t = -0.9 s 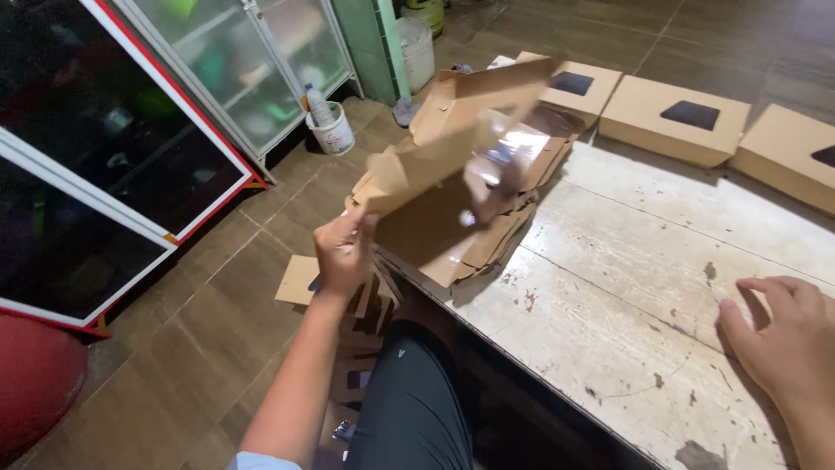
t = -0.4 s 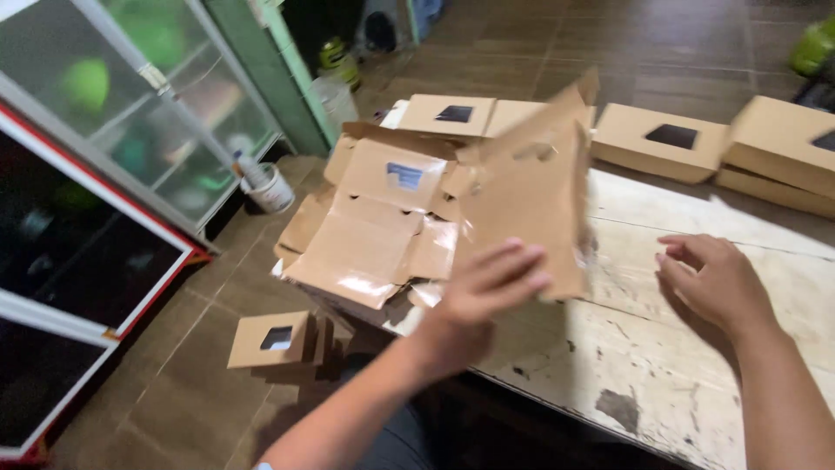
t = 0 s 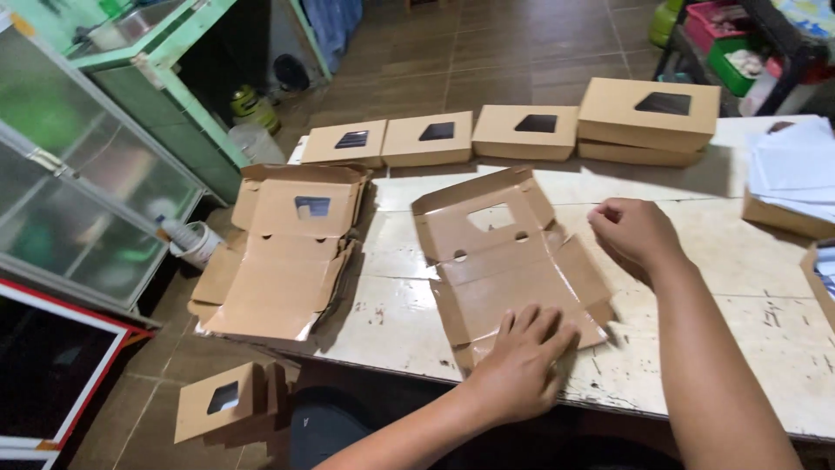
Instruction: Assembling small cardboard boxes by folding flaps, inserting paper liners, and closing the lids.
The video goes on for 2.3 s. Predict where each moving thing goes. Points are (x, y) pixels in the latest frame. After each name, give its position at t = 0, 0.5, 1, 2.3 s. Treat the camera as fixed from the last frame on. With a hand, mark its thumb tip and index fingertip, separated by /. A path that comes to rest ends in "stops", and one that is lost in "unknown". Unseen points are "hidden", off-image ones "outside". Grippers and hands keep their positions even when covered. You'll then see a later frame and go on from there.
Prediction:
unfolded brown cardboard box with window: (509, 268) (491, 261) (476, 250) (478, 257)
left hand: (557, 371)/(573, 334) (558, 311)/(566, 257) (561, 263)/(543, 219) (497, 253)/(516, 196)
right hand: (597, 219)/(592, 234) (590, 216)/(591, 220) (568, 230)/(572, 234) (579, 238)/(569, 203)

